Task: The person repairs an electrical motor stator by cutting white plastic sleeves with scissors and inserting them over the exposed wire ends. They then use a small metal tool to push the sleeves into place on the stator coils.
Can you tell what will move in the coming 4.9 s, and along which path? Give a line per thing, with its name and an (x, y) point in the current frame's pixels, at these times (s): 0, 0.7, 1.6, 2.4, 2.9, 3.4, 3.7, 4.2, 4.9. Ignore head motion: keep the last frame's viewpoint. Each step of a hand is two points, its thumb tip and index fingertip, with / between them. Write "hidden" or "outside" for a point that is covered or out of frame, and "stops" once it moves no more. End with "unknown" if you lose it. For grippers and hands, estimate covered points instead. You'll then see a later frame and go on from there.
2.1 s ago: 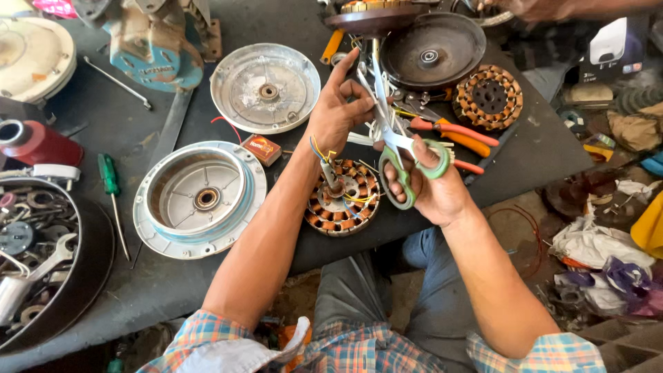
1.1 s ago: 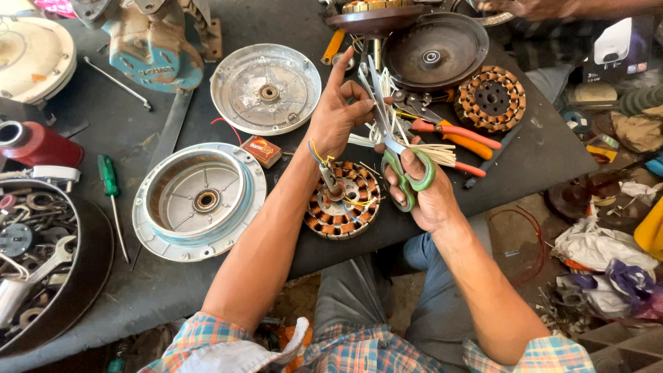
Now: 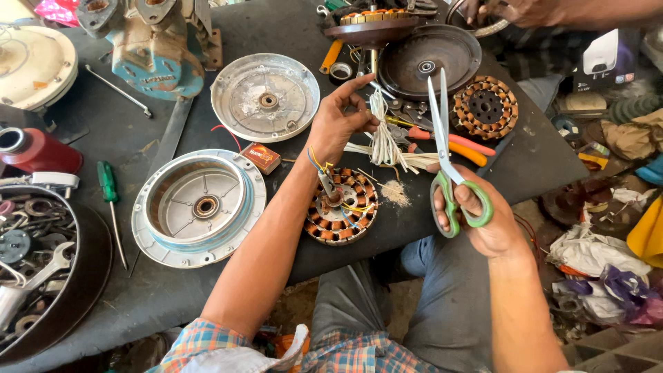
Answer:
green-handled scissors: (446, 166) (397, 95) (404, 155) (408, 176) (393, 142) (387, 131) (380, 136) (380, 129) (386, 99)
folded bundle of white sleeves: (383, 135) (377, 136) (379, 136) (374, 137) (370, 132) (370, 131) (373, 125) stops
left hand: (371, 115)/(373, 76) (375, 119)/(380, 88) (372, 115)/(371, 67) (366, 114)/(370, 63) (366, 109)/(360, 57) (365, 106)/(353, 58) (362, 104)/(344, 51) (361, 105)/(340, 51) (354, 91)/(333, 53)
right hand: (462, 188)/(430, 170) (386, 127)/(404, 92) (428, 181)/(397, 164) (433, 185)/(391, 188) (406, 138)/(374, 151) (408, 125)/(375, 147) (395, 142)/(371, 150) (399, 127)/(374, 148) (379, 132)/(399, 81)

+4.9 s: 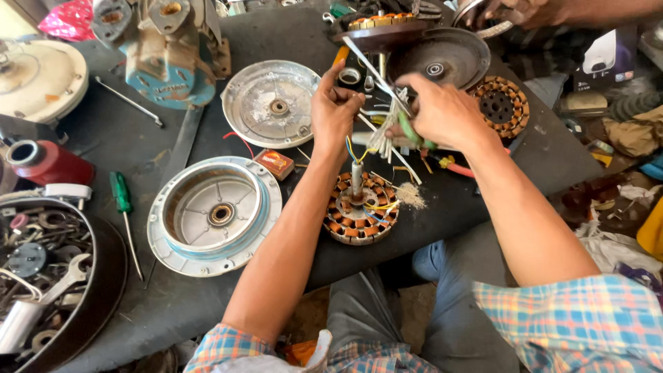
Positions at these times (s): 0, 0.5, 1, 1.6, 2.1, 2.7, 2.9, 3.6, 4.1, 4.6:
green-handled scissors: (398, 106) (383, 104) (368, 102) (374, 101) stops
folded bundle of white sleeves: (383, 130) (377, 135) (375, 139) (374, 140) (374, 141) (376, 145) hidden hidden hidden (371, 136)
short white sleeve piece: hidden hidden hidden hidden hidden (420, 182) hidden hidden hidden (410, 203)
left hand: (362, 99)/(341, 64) (375, 105)/(360, 67) (381, 111)/(372, 82) (370, 101)/(371, 91) (371, 103)/(373, 95) (384, 105)/(380, 97) (398, 116)/(396, 98) (411, 129)/(407, 106) (398, 165)/(413, 145) (393, 192)/(425, 162)
right hand: (389, 138)/(406, 88) (384, 105)/(364, 88) (379, 119)/(375, 101) (404, 213)/(402, 203) (416, 187)/(415, 177) (423, 186)/(419, 174) (428, 180)/(425, 174) (402, 211)/(395, 199) (416, 209)/(404, 190) (400, 213)/(402, 202)

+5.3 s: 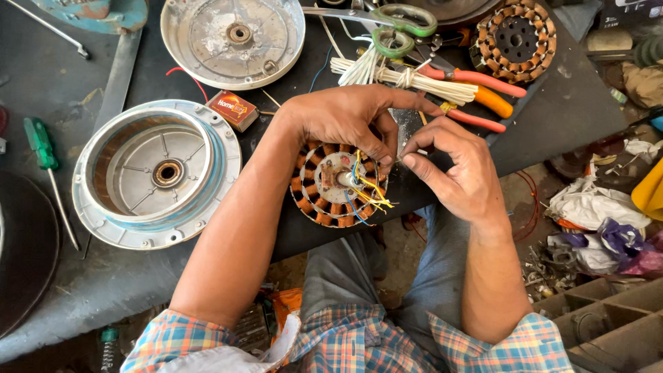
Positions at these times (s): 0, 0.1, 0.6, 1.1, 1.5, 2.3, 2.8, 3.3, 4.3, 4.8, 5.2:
short white sleeve piece: (424, 149) (426, 147) (437, 137) (445, 134) (452, 132) (459, 134) (454, 139) (437, 139) (425, 142) (413, 150) (404, 158)
right hand: (405, 159)/(411, 152) (407, 158)/(413, 150) (429, 143)/(429, 130) (438, 142)/(444, 125) (437, 141)/(443, 128) (441, 141)/(445, 133) (437, 146)/(443, 135) (427, 146)/(426, 124) (416, 150)/(431, 132) (408, 158)/(420, 141) (401, 166)/(414, 151)

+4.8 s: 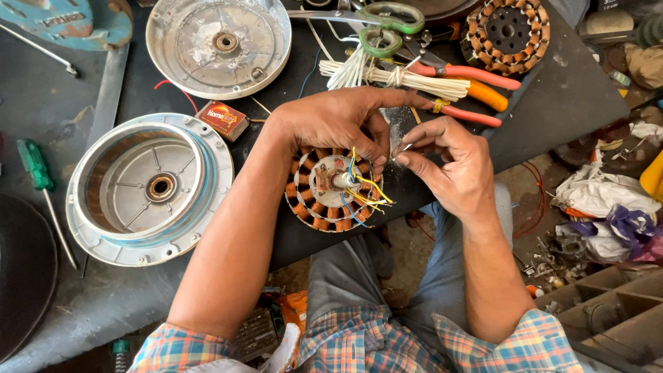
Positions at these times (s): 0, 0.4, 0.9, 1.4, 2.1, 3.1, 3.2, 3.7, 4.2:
short white sleeve piece: (404, 149) (395, 158) (393, 161) (388, 163) (382, 166) (372, 174) stops
left hand: (370, 161)/(434, 103) (374, 164)/(429, 108) (371, 168)/(432, 122) (366, 175)/(427, 114) (366, 175)/(422, 114) (369, 174)/(436, 116) (370, 174)/(433, 121) (370, 171)/(431, 119) (380, 153)/(431, 112)
right hand: (399, 157)/(410, 140) (393, 166)/(405, 150) (389, 169)/(403, 152) (385, 170)/(398, 154) (391, 165)/(390, 153) (381, 173)/(391, 159) (382, 175)/(391, 160) (392, 194)/(397, 173) (387, 189)/(392, 176)

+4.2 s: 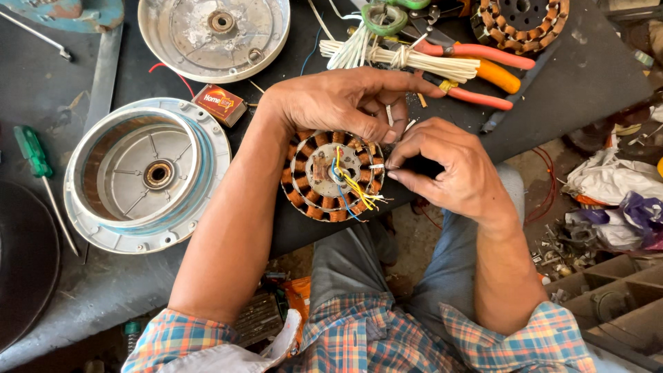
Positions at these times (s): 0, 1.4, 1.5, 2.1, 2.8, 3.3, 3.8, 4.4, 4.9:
short white sleeve piece: (410, 124) (412, 125) (416, 126) (436, 128) (414, 163) (418, 164) (410, 165) stops
left hand: (386, 138)/(442, 93) (387, 116)/(424, 75) stops
right hand: (394, 176)/(399, 163) (423, 126)/(419, 108) (420, 125)/(418, 108) (443, 134)/(427, 117) (419, 169)/(421, 156) (414, 168)/(420, 159) stops

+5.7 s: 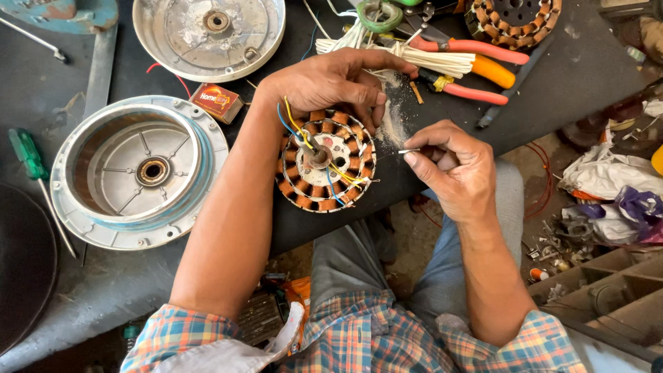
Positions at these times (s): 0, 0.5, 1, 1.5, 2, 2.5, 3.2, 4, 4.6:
short white sleeve piece: (407, 151) (401, 154) (401, 155) (403, 154) (399, 156) (395, 157) (384, 162) stops
right hand: (407, 159)/(411, 145) (406, 161)/(417, 150) (407, 163)/(416, 152) (409, 164)/(418, 151) (406, 165)/(415, 152) (401, 167)/(409, 154) (391, 170)/(397, 157) (383, 173)/(384, 158) (383, 169)/(384, 150)

